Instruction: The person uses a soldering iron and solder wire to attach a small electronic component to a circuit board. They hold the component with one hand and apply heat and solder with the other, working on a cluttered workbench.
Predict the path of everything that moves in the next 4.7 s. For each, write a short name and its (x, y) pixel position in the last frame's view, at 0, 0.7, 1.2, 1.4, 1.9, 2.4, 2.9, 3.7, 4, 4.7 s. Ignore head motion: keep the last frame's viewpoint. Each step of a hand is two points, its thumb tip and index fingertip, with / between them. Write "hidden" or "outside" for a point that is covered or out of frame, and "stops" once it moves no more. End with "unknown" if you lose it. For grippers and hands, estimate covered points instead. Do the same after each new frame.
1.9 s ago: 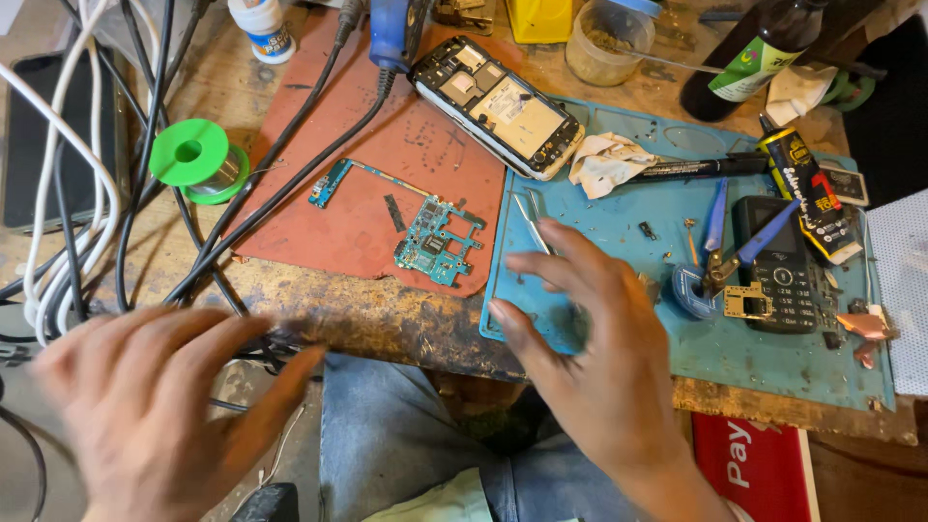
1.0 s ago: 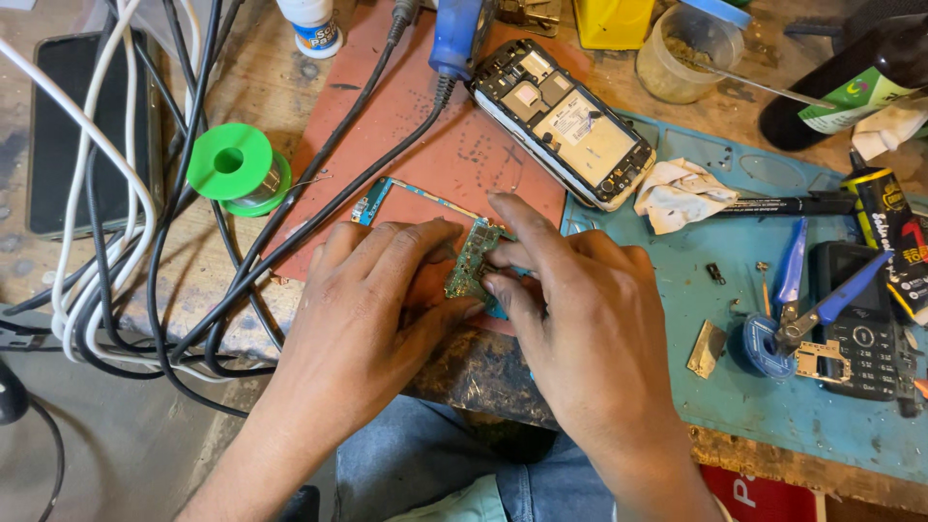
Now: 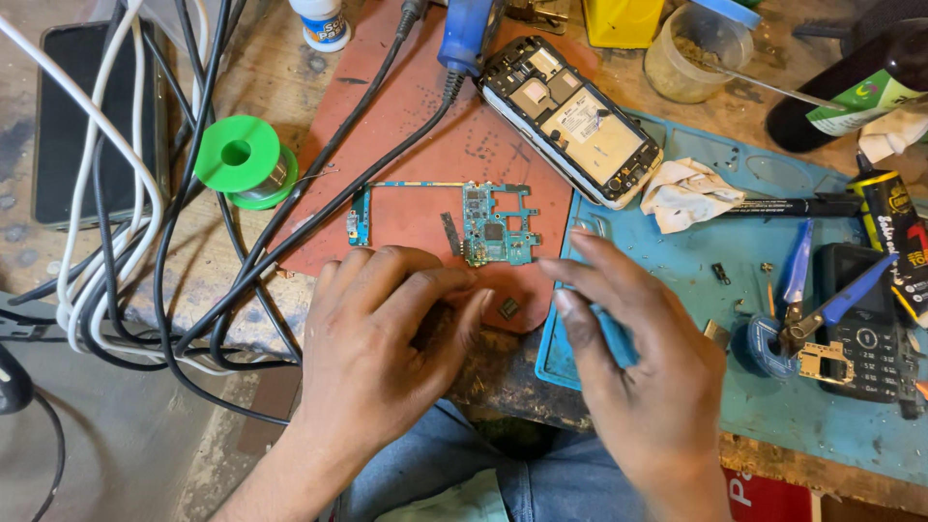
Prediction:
small black chip: (509, 307) (485, 309) (477, 304) (507, 345) (529, 363) (538, 360) (537, 353) (544, 371) (530, 375) (490, 321)
left hand: (482, 298)/(466, 281) (478, 335)/(480, 302) (447, 303)/(474, 308) (473, 333)/(501, 355) (484, 353)/(524, 380) (515, 381)/(537, 381) (525, 378)/(537, 364) (495, 377)/(531, 376) (491, 368)/(517, 375) (494, 355)/(482, 311)
right hand: (566, 303)/(588, 239) (615, 364)/(651, 338) (559, 365)/(600, 327) (502, 386)/(548, 320) (527, 377)/(551, 336) (555, 359)/(567, 336) (559, 344)/(549, 336) (551, 402)/(565, 352) (537, 407)/(555, 350) (539, 363)/(577, 316)

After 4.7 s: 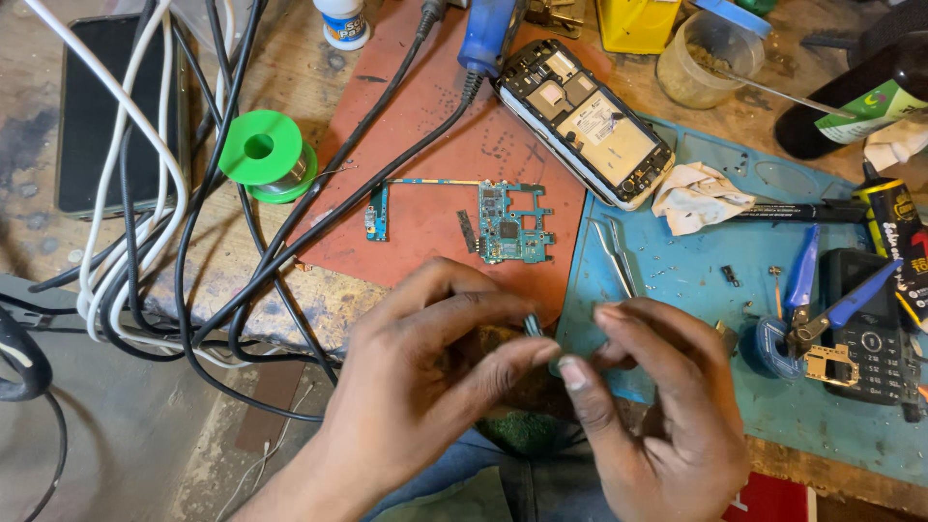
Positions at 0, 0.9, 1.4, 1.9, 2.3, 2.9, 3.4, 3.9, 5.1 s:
small black chip: (534, 326) hidden hidden (521, 301) stops
blue desoldering wick spool: (776, 348) (776, 348) (776, 348) (776, 348) (776, 348) (776, 348) (774, 337) (845, 351) (555, 458)
left hand: (535, 359)/(520, 316) (500, 348)/(505, 309) (497, 352)/(507, 303) (504, 360)/(505, 310) (512, 360)/(510, 313) (520, 330)/(506, 310) (529, 338)/(501, 310) (515, 339)/(502, 320) (599, 471)/(580, 447)
right hand: (573, 368)/(614, 323) (553, 383)/(535, 311) (525, 381)/(529, 309) (548, 390)/(545, 317) (561, 390)/(557, 330) (582, 369)/(590, 330) (720, 380)/(771, 357) (874, 380)/(863, 366) (663, 456)/(647, 433)

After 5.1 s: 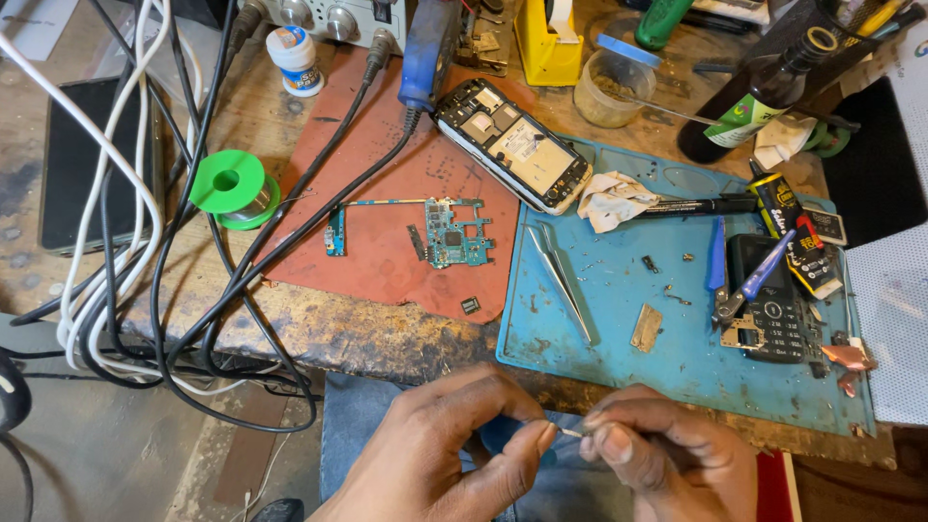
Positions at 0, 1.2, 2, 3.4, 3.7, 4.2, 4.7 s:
blue desoldering wick spool: (500, 435) (471, 411) (456, 407) (454, 439) (450, 438) (442, 438) (431, 420)
blue-handled wire cutters: (734, 286) (734, 286) (772, 268) (593, 448) (585, 451) (586, 472) (669, 402)
left hand: (544, 446)/(529, 429) (525, 421)/(538, 408) (498, 382)/(512, 382) (530, 436)/(526, 402) (523, 432)/(516, 410) (511, 431)/(507, 414) (444, 372)/(447, 379)
right hand: (613, 438)/(599, 420) (679, 336)/(686, 310) (800, 304)/(801, 280) (589, 444)/(581, 392) (551, 434)/(566, 395) (551, 447)/(568, 421) (640, 413)/(696, 375)

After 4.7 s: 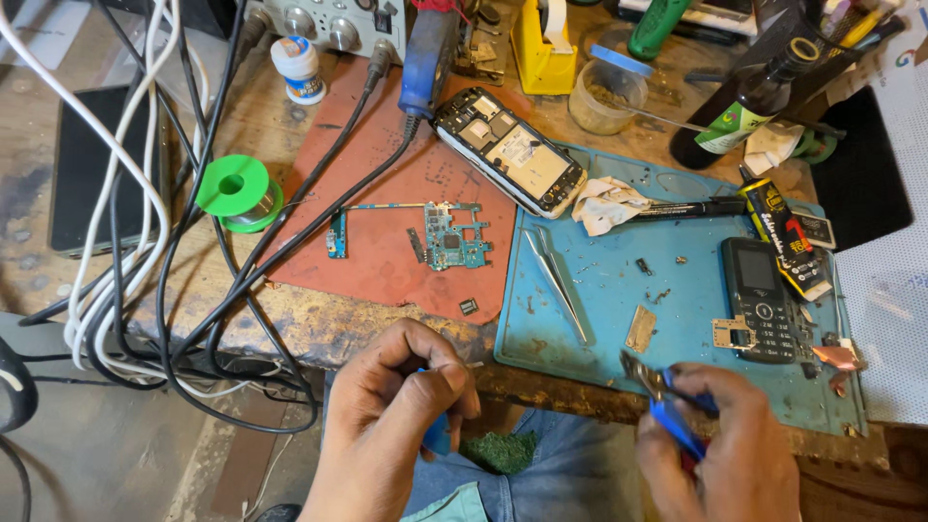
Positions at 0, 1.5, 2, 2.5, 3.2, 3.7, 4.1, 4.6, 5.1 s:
blue desoldering wick spool: (434, 418) (415, 403) (421, 405) (426, 407) (451, 436) (458, 452) (354, 374) (323, 333) (328, 333)
blue-handled wire cutters: (667, 402) (651, 334) stops
left hand: (446, 372)/(449, 379) (437, 371)/(435, 373) (438, 378)/(439, 374) (453, 393)/(451, 388) (510, 442)/(508, 425) (517, 474)/(512, 455) (397, 358)/(392, 345) (372, 313)/(362, 308) (379, 311)/(368, 304)
right hand: (640, 413)/(694, 375) (883, 424)/(908, 211) (900, 471)/outside (608, 414)/(657, 275) (543, 446)/(542, 416) (553, 467)/(553, 437) (572, 418)/(591, 375) (711, 322)/(722, 303) (676, 158)/(689, 132)

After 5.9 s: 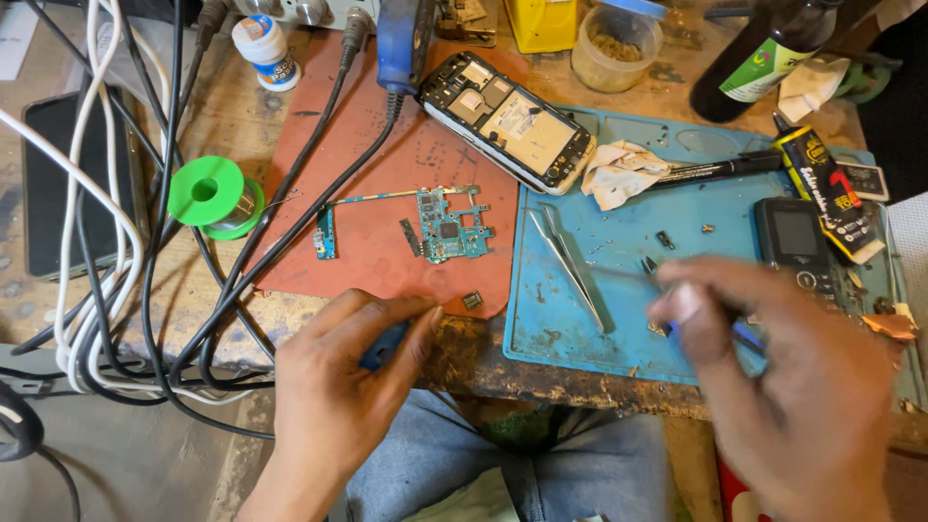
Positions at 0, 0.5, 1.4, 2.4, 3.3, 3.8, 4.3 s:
blue desoldering wick spool: (383, 345) (414, 357) (427, 346) (426, 341) (422, 422) (439, 424) (389, 380)
straight metal tweezers: (626, 274) (545, 338) (535, 338) (549, 343) (657, 311) stops
left hand: (426, 322)/(420, 301) (449, 339)/(440, 326) (463, 334)/(438, 325) (462, 331)/(439, 326) (477, 396)/(460, 386) (482, 416)/(471, 402) (434, 354)/(415, 355)
right hand: (682, 291)/(680, 264) (620, 388)/(623, 364) (589, 402)/(596, 365) (605, 408)/(618, 385) (661, 376)/(705, 348) (545, 407)/(612, 294) unknown

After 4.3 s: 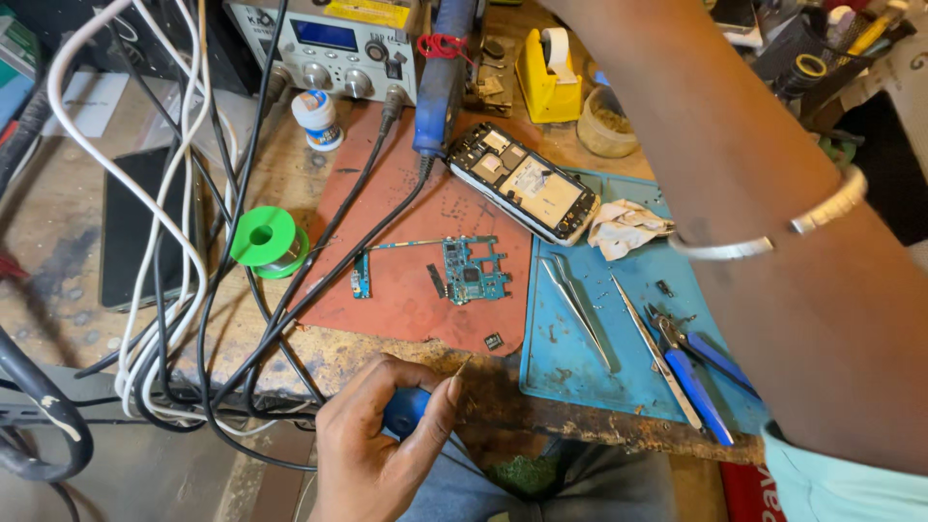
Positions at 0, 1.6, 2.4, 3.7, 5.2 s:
blue desoldering wick spool: (409, 412) hidden (405, 334) (436, 417) (413, 394)
soldering iron: hidden (825, 355) (795, 458) (626, 338) (608, 389)
left hand: (451, 388)/(434, 389) outside (452, 322)/(441, 321) (464, 433)/(469, 399) (462, 394)/(462, 359)

